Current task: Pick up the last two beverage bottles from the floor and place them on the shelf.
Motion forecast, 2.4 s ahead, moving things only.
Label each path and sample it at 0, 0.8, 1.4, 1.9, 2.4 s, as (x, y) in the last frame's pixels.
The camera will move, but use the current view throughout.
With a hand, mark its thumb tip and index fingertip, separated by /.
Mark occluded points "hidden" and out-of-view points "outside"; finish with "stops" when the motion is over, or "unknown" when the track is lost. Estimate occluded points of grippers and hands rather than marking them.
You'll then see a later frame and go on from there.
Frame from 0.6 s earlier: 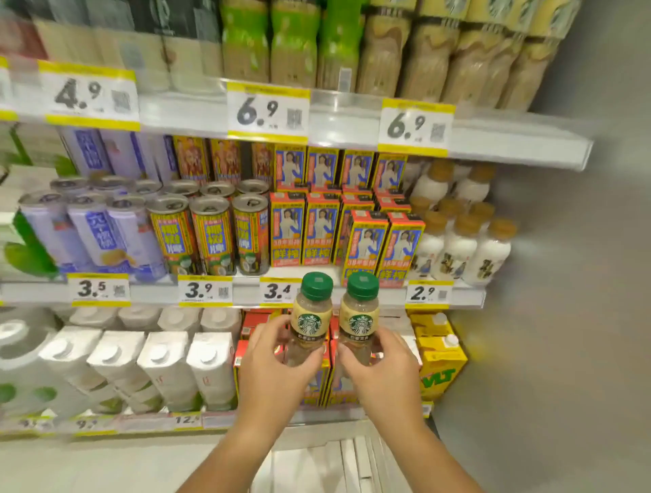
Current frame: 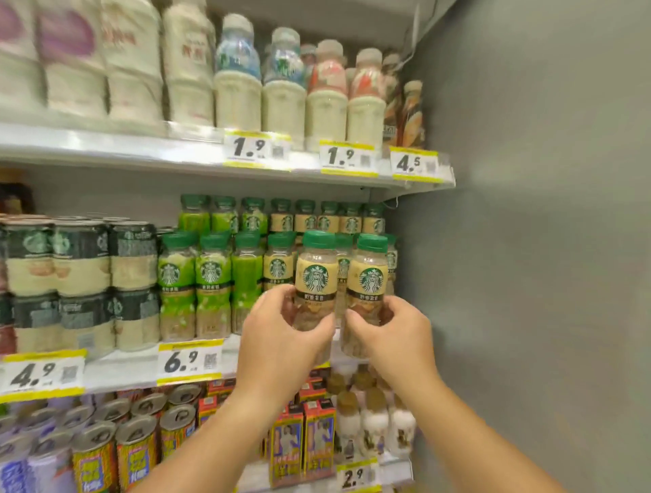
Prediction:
Starbucks coffee bottle with green cap: (315, 287) (377, 276) stops
Starbucks coffee bottle with green cap: (365, 292) (401, 281) (401, 282) (394, 279) (394, 276)
left hand: (336, 317)/(315, 298) (394, 287)/(377, 284) (389, 297)/(361, 280) (381, 302)/(367, 307) (383, 295)/(365, 284)
right hand: (349, 313)/(358, 314) (392, 293)/(397, 289) (400, 299)/(413, 288) (393, 303)/(402, 291) (395, 298)/(410, 285)

